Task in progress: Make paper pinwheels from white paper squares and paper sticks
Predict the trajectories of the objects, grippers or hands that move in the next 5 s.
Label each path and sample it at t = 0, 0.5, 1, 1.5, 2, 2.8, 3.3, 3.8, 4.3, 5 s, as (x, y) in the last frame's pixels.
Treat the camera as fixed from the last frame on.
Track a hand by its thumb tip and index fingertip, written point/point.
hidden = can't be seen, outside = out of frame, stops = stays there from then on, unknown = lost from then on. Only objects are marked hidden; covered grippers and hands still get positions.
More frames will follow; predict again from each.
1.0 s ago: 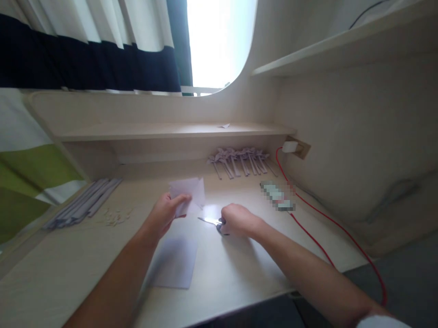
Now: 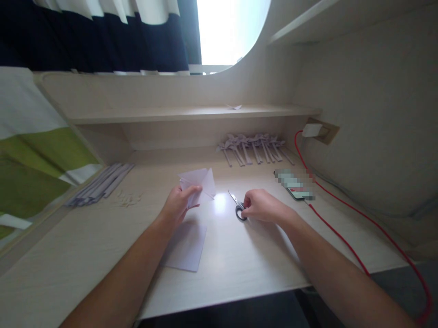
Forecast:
white paper square with diagonal cuts: (198, 186) (196, 183) (187, 178) (189, 178) (189, 178) (188, 180) (158, 186) (121, 194) (76, 203) (206, 139)
black-handled scissors: (238, 204) (236, 199) (230, 200) (229, 202) (229, 203) (234, 196) stops
left hand: (203, 187)/(201, 183) (203, 185)/(200, 181) (194, 180)/(189, 177) (196, 181)/(192, 177) (196, 180)/(192, 178) (188, 177)/(186, 175) unknown
right hand: (245, 216)/(247, 214) (241, 208)/(245, 208) (226, 214)/(236, 210) (225, 216)/(238, 211) (225, 217)/(242, 212) (239, 193)/(239, 196) (196, 195)/(198, 189) unknown

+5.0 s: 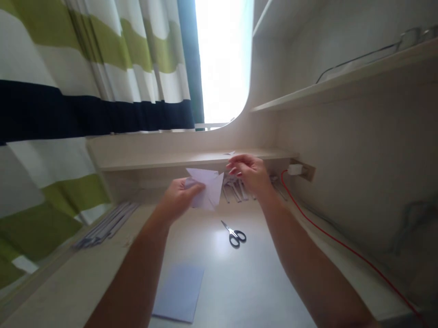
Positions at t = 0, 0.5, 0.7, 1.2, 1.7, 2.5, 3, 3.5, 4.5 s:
white paper square with diagonal cuts: (206, 188) (201, 191) (198, 199) (198, 210) (203, 211) (208, 213) (204, 210) (202, 213) (200, 209)
short thin wooden pin: hidden hidden hidden hidden hidden hidden hidden (217, 184) (210, 189)
left hand: (205, 187)/(207, 189) (202, 187)/(202, 195) (198, 184)/(195, 171) (199, 187)/(202, 186) (202, 188)/(205, 187) (209, 192)/(210, 195) (209, 192)/(210, 192) (206, 190)/(206, 189) (205, 191)/(206, 190)
right hand: (234, 164)/(228, 163) (210, 179)/(211, 180) (208, 186)/(208, 189) (204, 195)/(204, 196) (208, 194)/(209, 192) (211, 194)/(210, 190) (210, 189)/(209, 189) (223, 177)/(216, 174) (211, 191)/(213, 185)

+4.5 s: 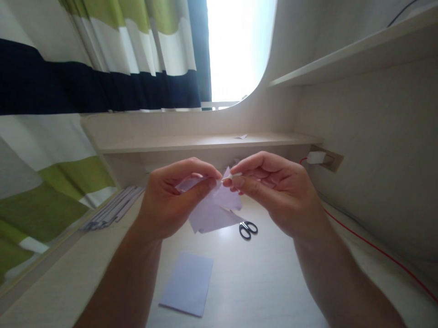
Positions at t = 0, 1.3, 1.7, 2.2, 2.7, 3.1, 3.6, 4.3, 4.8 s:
white paper square with diagonal cuts: (214, 205) (212, 216) (210, 214) (208, 218) (211, 213) (215, 192) (220, 180) (222, 196) (221, 199)
short thin wooden pin: (228, 179) (225, 177) (226, 177) (225, 176) (223, 179) (233, 159) (230, 162) (220, 169) (221, 170)
left hand: (219, 180)/(220, 179) (219, 184)/(216, 177) (217, 183)/(213, 177) (220, 184)/(215, 176) (223, 184)/(221, 178) (216, 178)/(203, 151) (207, 167)/(202, 160) (218, 175)/(218, 171) (216, 177)/(216, 173)
right hand: (230, 181)/(232, 173) (234, 182)/(235, 175) (233, 181)/(234, 175) (232, 185)/(233, 176) (222, 185)/(223, 179) (238, 161)/(239, 162) (234, 164)/(237, 163) (225, 172)/(228, 171) (228, 172)/(229, 169)

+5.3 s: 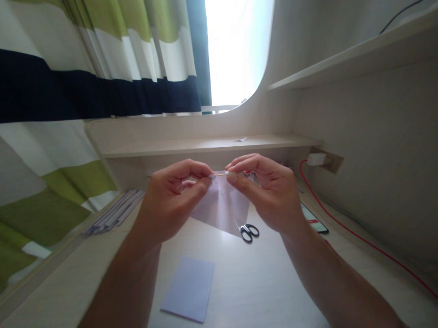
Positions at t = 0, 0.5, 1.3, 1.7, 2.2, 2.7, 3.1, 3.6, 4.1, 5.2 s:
white paper square with diagonal cuts: (220, 203) (219, 205) (220, 220) (218, 215) (218, 227) (217, 227) (216, 218) (220, 186) (219, 192) (217, 197)
short thin wooden pin: (220, 175) (220, 175) (220, 187) (219, 187) (219, 192) (217, 195) (218, 184) (235, 161) (223, 178) (220, 177)
left hand: (213, 180)/(215, 177) (216, 183)/(216, 181) (218, 191)/(223, 190) (216, 194)/(218, 184) (217, 196)/(217, 189) (217, 194)/(210, 186) (208, 177)/(201, 172) (205, 172)/(201, 170) (212, 174)/(208, 171) (215, 180)/(215, 177)
right hand: (228, 175)/(229, 174) (227, 177)/(229, 176) (223, 189)/(223, 187) (225, 192)/(222, 187) (224, 198)/(222, 191) (222, 201)/(220, 193) (223, 187)/(224, 183) (238, 163)/(240, 164) (226, 180)/(227, 177) (227, 179)/(228, 178)

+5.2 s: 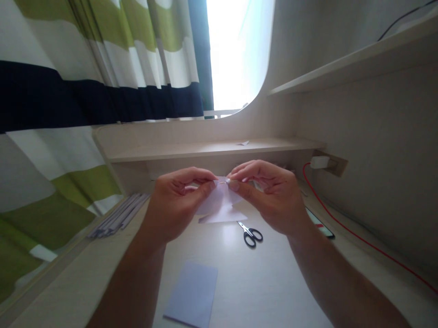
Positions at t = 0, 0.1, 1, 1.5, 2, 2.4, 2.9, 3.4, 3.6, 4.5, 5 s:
white paper square with diagonal cuts: (222, 201) (221, 203) (221, 208) (224, 210) (224, 211) (223, 218) (222, 216) (221, 207) (221, 206) (222, 188) (219, 184)
short thin wooden pin: (224, 181) (223, 182) (223, 184) (224, 186) (224, 186) (224, 191) (222, 195) (222, 189) (222, 188) (227, 176) (230, 173)
left hand: (219, 184)/(219, 181) (220, 185)/(221, 183) (220, 189)/(221, 189) (219, 191)/(222, 192) (218, 193)/(222, 193) (220, 196)/(222, 198) (220, 195)/(225, 201) (221, 192)/(213, 189) (220, 193)/(208, 190) (208, 173)/(202, 176) (209, 184)/(207, 177)
right hand: (231, 183)/(232, 183) (230, 183)/(231, 182) (230, 185)/(230, 184) (230, 190)/(232, 184) (231, 190)/(232, 185) (230, 195)/(229, 189) (226, 201)/(226, 195) (226, 193)/(229, 189) (226, 193)/(228, 189) (236, 181)/(232, 186) (237, 179)/(233, 182)

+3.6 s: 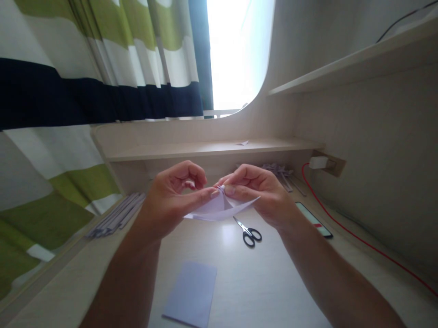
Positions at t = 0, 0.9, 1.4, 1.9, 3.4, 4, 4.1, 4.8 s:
white paper square with diagonal cuts: (220, 205) (221, 188) (218, 184) (214, 188) (213, 196) (215, 200) stops
short thin wooden pin: (221, 188) (226, 175) (229, 172) (223, 176) (217, 183) (218, 185) (218, 186) (221, 183)
left hand: (219, 192)/(207, 189) (208, 172)/(202, 175) (208, 183)/(206, 176) (206, 182)/(211, 179) (213, 189)/(216, 190) (213, 192)/(215, 193) (213, 192)/(215, 192) (216, 189)/(219, 192)
right hand: (225, 192)/(227, 188) (235, 181)/(231, 185) (237, 178)/(232, 181) (231, 184)/(225, 187) (225, 190)/(220, 192) (226, 190)/(222, 194) (226, 190)/(222, 194) (229, 189)/(224, 193)

